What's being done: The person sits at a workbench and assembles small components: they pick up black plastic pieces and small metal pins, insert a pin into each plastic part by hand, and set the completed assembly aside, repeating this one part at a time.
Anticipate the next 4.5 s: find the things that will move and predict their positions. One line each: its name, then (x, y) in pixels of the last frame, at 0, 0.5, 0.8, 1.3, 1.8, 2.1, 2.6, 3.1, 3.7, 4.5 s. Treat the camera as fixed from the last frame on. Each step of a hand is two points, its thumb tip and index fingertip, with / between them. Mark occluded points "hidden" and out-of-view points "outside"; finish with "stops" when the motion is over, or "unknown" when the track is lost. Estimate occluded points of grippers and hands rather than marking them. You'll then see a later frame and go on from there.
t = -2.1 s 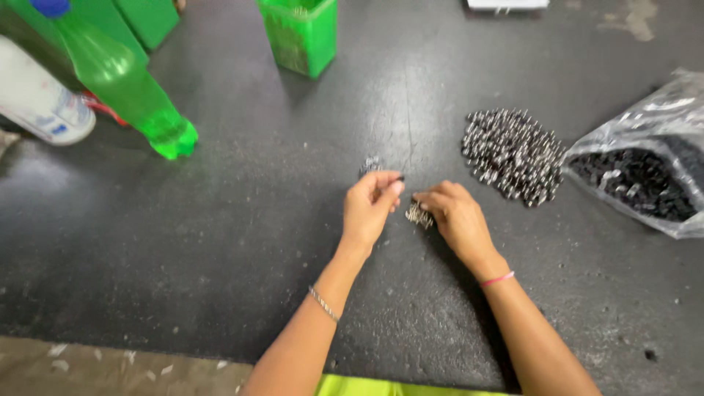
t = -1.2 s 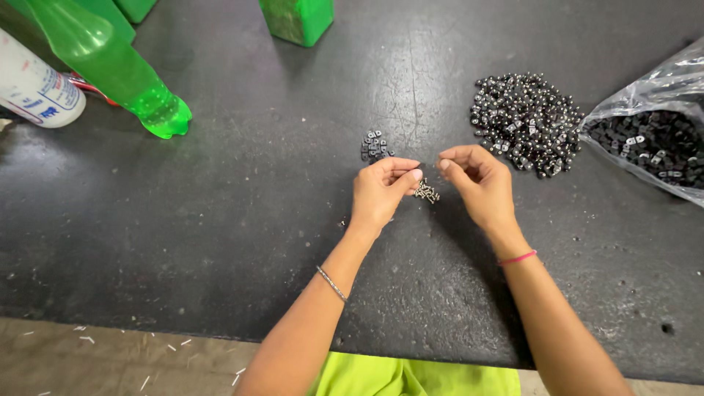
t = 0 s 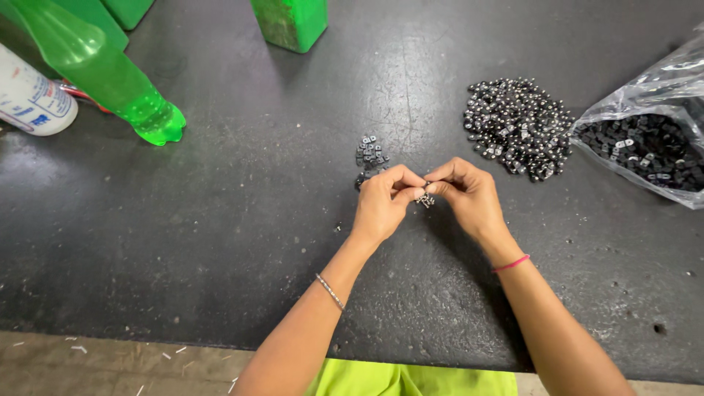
small black plastic piece: (426, 185) (487, 144) hidden hidden hidden hidden hidden hidden hidden hidden
left hand: (419, 188)/(419, 185) (421, 188)/(419, 168) (399, 187)/(402, 169) (368, 179)/(368, 175) (378, 183)/(380, 173) (379, 158)/(380, 150) (343, 144)/(344, 136) (355, 143)/(337, 121) (330, 144)/(332, 135) (348, 150)/(348, 144)
right hand: (431, 185)/(432, 181) (482, 152)/(489, 139) (467, 159)/(478, 140) (441, 159)/(443, 148) (446, 161)/(444, 151) (470, 155)/(466, 147) (472, 158)/(468, 149) (430, 177)/(442, 144) (424, 184)/(426, 161) (427, 185)/(425, 170)

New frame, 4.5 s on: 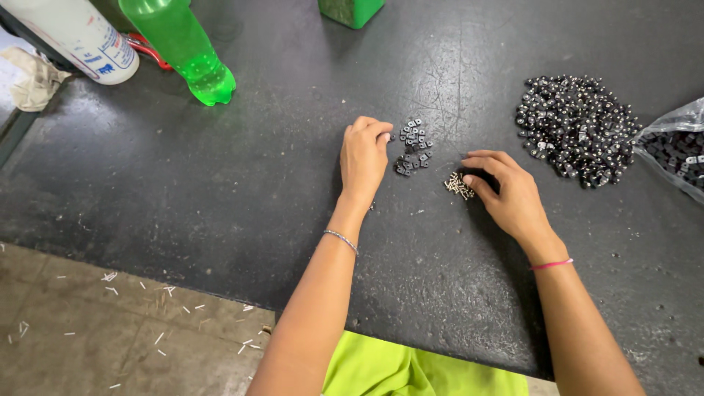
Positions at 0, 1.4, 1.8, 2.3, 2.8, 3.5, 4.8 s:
small black plastic piece: (392, 137) (441, 150) (459, 164) (460, 169) (466, 175) (438, 150) (449, 158)
left hand: (388, 134)/(388, 128) (435, 152)/(440, 143) (451, 168)/(452, 161) (454, 172)/(455, 167) (459, 174)/(461, 170) (434, 152)/(431, 149) (446, 166)/(450, 156)
right hand: (465, 179)/(465, 162) (464, 178)/(463, 173) (465, 170)/(472, 164) (465, 173)/(473, 169) (471, 174)/(477, 170) (468, 201)/(470, 191) (474, 181)/(476, 179)

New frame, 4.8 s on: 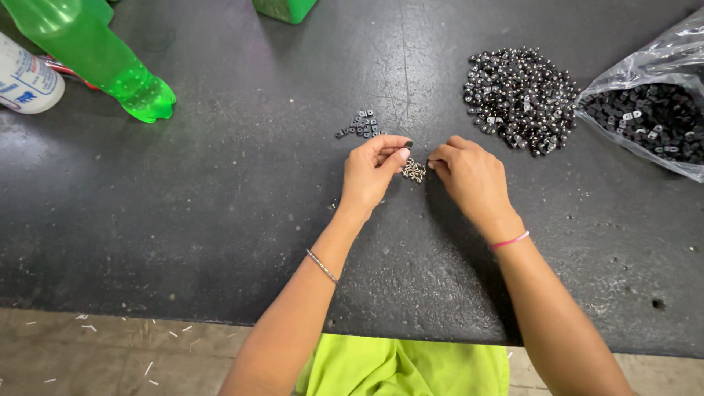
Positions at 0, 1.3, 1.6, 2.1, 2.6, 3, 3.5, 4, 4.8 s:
small black plastic piece: (408, 144) (425, 145) (423, 147) (429, 156) (423, 157) (427, 162) (427, 158) (399, 125) (398, 141)
small metal pin: (428, 164) (428, 146) (426, 147) hidden hidden hidden hidden hidden hidden
left hand: (406, 152)/(409, 142) (420, 152)/(418, 149) (421, 154)/(418, 149) (424, 163)/(423, 158) (421, 162)/(419, 157) (421, 167)/(420, 164) (430, 164)/(429, 153) (397, 135)/(393, 127) (399, 144)/(396, 135)
right hand: (434, 163)/(436, 161) (434, 149)/(436, 142) (433, 147)/(435, 142) (436, 155)/(435, 153) (429, 157)/(430, 153) (429, 161)/(432, 158) (434, 150)/(440, 153) (431, 171)/(426, 159) (428, 154)/(437, 149)

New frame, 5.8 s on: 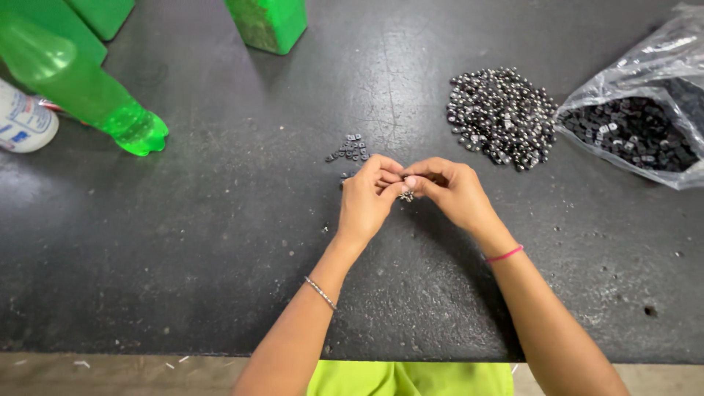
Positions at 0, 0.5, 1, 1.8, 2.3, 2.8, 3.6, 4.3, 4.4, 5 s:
small black plastic piece: hidden hidden hidden hidden (356, 175) (403, 179) (405, 166) (410, 171) (413, 174) (417, 178)
left hand: (404, 181)/(397, 168) (315, 141)/(310, 128) (337, 145)/(334, 144) (338, 159)/(339, 155) (352, 172)/(344, 171) (396, 177)/(400, 176) (401, 172)/(406, 165) (410, 177)/(407, 176) (413, 181)/(411, 177) (413, 184)/(409, 181)
right hand: (410, 179)/(407, 174) (504, 134)/(521, 106) (455, 154)/(453, 144) (451, 160)/(449, 151) (446, 163)/(444, 155) (410, 183)/(406, 172) (413, 172)/(416, 176) (416, 172)/(416, 170) (418, 172)/(419, 170) (421, 177)/(425, 175)

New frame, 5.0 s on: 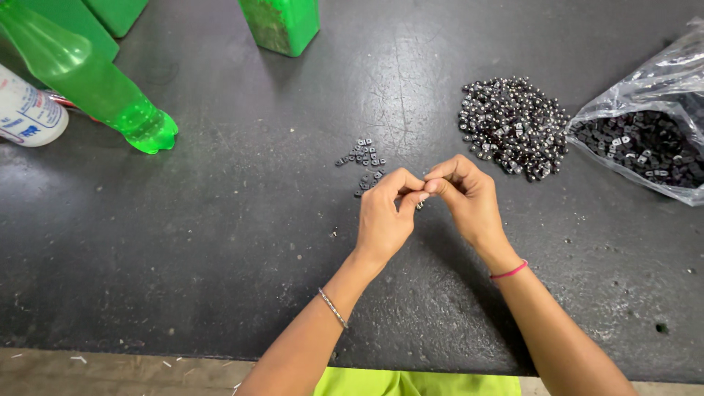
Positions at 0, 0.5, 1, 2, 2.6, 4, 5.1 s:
small black plastic piece: (426, 185) (421, 177) (415, 175) hidden hidden hidden hidden
small black plastic piece: hidden hidden hidden hidden (384, 164) (419, 175) (388, 157)
left hand: (422, 190)/(418, 188) (420, 183)/(416, 178) (406, 178)/(405, 170) (353, 155)/(350, 150) (383, 168)/(379, 167) (414, 182)/(413, 177) (383, 159)/(379, 159)
right hand: (429, 183)/(434, 182) (438, 168)/(426, 171) (426, 181)/(425, 171) (451, 170)/(452, 161) (435, 185)/(433, 174) (426, 178)/(427, 170) (431, 198)/(427, 187)

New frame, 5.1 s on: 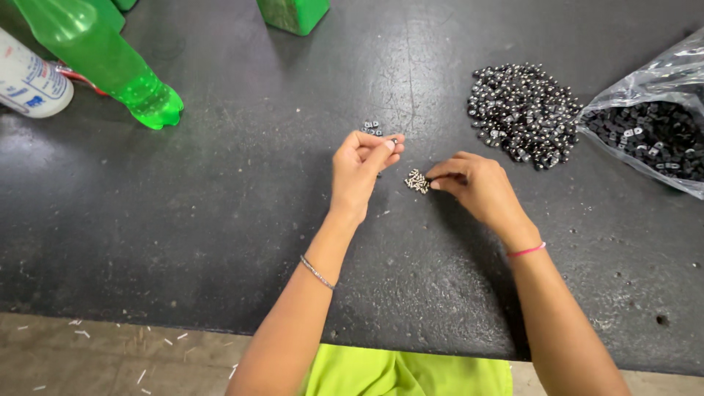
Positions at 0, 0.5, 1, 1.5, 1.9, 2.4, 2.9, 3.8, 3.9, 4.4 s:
small black plastic piece: (394, 142) (402, 150) (424, 160) (426, 164) (428, 169) (426, 169) (419, 170) hidden hidden hidden
small metal pin: hidden (424, 181) (434, 159) (429, 163) hidden hidden hidden hidden hidden hidden
left hand: (388, 144)/(385, 143) (400, 157)/(403, 142) (421, 169)/(417, 163) (422, 173)/(419, 166) (423, 176)/(421, 171) (423, 176)/(418, 172) (415, 174)/(413, 170) (347, 141)/(347, 133) (351, 141)/(355, 131) (340, 139)/(343, 127)
right hand: (435, 185)/(432, 174) (429, 180)/(430, 175) (439, 158)/(439, 155) (434, 165)/(434, 159) (438, 168)/(434, 165) (433, 168)/(431, 166) (426, 168)/(425, 164) (450, 153)/(454, 137) (437, 164)/(434, 152) (438, 166)/(433, 155)

